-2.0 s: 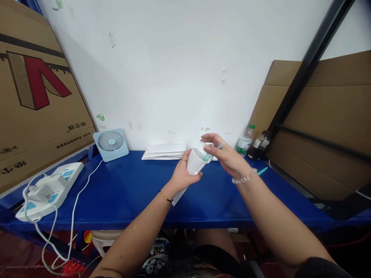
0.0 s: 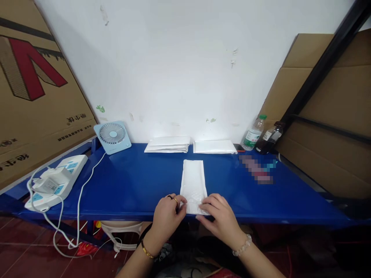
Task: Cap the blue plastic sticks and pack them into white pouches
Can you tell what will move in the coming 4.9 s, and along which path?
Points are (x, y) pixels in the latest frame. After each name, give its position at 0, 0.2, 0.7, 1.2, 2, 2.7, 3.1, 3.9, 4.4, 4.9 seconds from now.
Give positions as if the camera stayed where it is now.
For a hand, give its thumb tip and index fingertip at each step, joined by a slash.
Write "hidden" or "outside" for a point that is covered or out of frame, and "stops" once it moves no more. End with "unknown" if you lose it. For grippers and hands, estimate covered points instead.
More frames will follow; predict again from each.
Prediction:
white padded pouch: (194, 186) (194, 186) (193, 187) (169, 141) (211, 147) stops
white padded pouch: hidden hidden hidden hidden hidden (176, 174) (176, 161) (183, 154) (161, 147) (145, 174)
left hand: (184, 204)/(186, 202) (190, 218)/(193, 205) (194, 209)/(194, 208) (154, 188)/(150, 175) (160, 190)/(162, 182) (170, 162)/(158, 159) (160, 150)/(152, 146) (178, 141)/(165, 133) (160, 132)/(148, 119) (186, 178)/(179, 155)
right hand: (200, 214)/(199, 210) (199, 217)/(200, 213) (202, 210)/(204, 217) (185, 129)/(188, 134) (218, 151)/(210, 145) (190, 188)/(183, 169) (200, 171)/(197, 161) (206, 158)/(202, 161) (206, 160)/(204, 161) (207, 168)/(207, 155)

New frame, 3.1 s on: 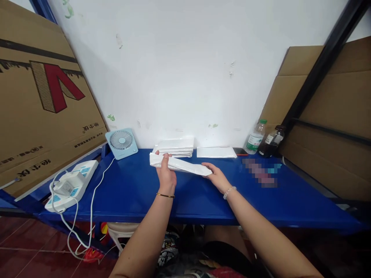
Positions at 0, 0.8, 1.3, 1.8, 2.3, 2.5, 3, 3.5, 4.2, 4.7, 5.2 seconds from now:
white padded pouch: (181, 164) (188, 158) (167, 151) (152, 177) (146, 174) stops
pile of blue plastic sticks: hidden hidden (200, 175) (202, 175) (196, 182) (195, 184) (197, 178) stops
blue plastic stick: hidden hidden hidden hidden hidden hidden hidden hidden (198, 176) (192, 168) (196, 168)
left hand: (167, 154)/(159, 151) (183, 146)/(171, 138) (167, 138)/(156, 126) (191, 181)/(184, 159) (186, 194)/(196, 174) (191, 183)/(193, 170) (191, 169)/(191, 170) (192, 169)/(192, 170) (197, 177)/(195, 176) (191, 170)/(190, 168) (192, 172)/(191, 173)
right hand: (204, 174)/(201, 165) (209, 162)/(205, 165) (210, 164)/(208, 165) (211, 172)/(211, 159) (197, 192)/(202, 173) (202, 179)/(201, 168) (204, 170)/(204, 170) (205, 168)/(206, 169) (206, 177)/(207, 176) (208, 167)/(208, 167) (205, 171)/(206, 171)

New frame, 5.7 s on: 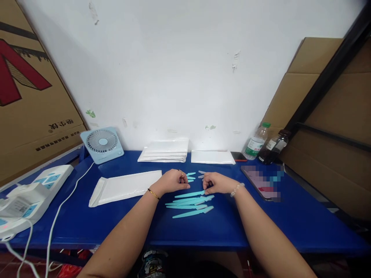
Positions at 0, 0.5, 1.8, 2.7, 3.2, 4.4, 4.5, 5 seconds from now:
blue plastic stick: (193, 212) (193, 212) (193, 212) (193, 212) (193, 212) (193, 212) (196, 206) (193, 203)
blue plastic stick: (191, 195) (184, 174) hidden hidden hidden hidden hidden hidden
blue plastic stick: hidden hidden (185, 204) (183, 203) (183, 177) hidden hidden hidden
left hand: (190, 188)/(187, 185) (182, 178)/(180, 178) (191, 195)/(189, 190) (188, 188)/(185, 185) (183, 178)/(182, 180) (196, 212)/(194, 199) (195, 214)/(193, 208) (192, 207)/(190, 202)
right hand: (206, 195)/(206, 192) (207, 173)/(208, 173) (204, 195)/(205, 193) (200, 202)/(201, 198) (206, 178)/(206, 178) (206, 176)/(204, 175) (207, 176)/(205, 176) (205, 180)/(203, 181)

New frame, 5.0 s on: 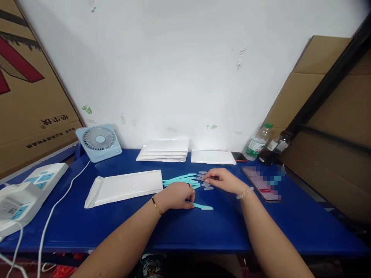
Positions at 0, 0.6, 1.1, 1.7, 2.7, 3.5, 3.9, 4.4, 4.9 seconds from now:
blue plastic stick: (195, 205) (189, 176) (187, 171) (189, 178) (189, 203) stops
blue plastic stick: hidden hidden hidden hidden (188, 180) (188, 179) (190, 191) (187, 193) (187, 193)
clear plastic cap: (205, 181) (207, 174) (206, 167) (199, 178) (204, 207) stops
left hand: (193, 209)/(191, 203) (189, 180)/(187, 184) (187, 172)/(185, 176) (191, 179)/(189, 183) (185, 182)/(185, 184) (184, 181)/(183, 184) (188, 190)/(187, 192) (183, 184)/(182, 183) (186, 177)/(185, 179)
right hand: (206, 181)/(204, 182) (209, 174)/(208, 180) (210, 171)/(208, 166) (202, 179)/(200, 176) (209, 182)/(208, 183) (206, 181)/(205, 182) (203, 190)/(203, 190) (209, 186)/(209, 186) (209, 180)/(207, 182)

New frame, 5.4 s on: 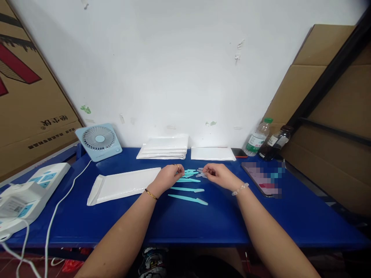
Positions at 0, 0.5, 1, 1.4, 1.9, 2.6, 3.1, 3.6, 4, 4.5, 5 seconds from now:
left hand: (184, 174)/(184, 175) (185, 175)/(184, 176) (185, 176)/(185, 178) (185, 176)/(185, 178) (182, 180)/(182, 179) (186, 170)/(186, 175) (189, 174)/(187, 182) (187, 178)/(186, 179) (186, 183)/(184, 184) (188, 182)/(186, 182) (188, 186)/(186, 185)

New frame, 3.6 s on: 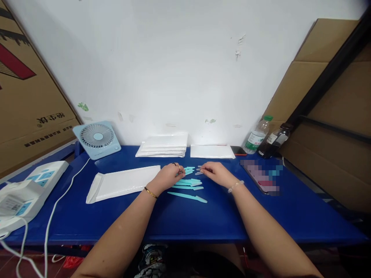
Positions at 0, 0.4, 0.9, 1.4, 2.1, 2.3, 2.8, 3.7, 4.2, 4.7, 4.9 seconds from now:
left hand: (186, 175)/(186, 177) (186, 181)/(184, 182) (188, 180)/(186, 180) (187, 184)/(185, 182) (188, 176)/(186, 178) (190, 179)/(188, 179) (182, 176)/(181, 173) (181, 169)/(182, 171) (181, 169)/(183, 172) (184, 177)/(184, 177) (180, 176)/(180, 176)
right hand: (202, 172)/(201, 174) (204, 174)/(203, 175) (203, 172)/(205, 174) (204, 172)/(206, 173) (204, 175)/(206, 176) (203, 177)/(204, 179) (208, 171)/(206, 170) (204, 167)/(205, 165) (205, 164)/(205, 164) (202, 173)/(202, 174) (204, 171)/(203, 170)

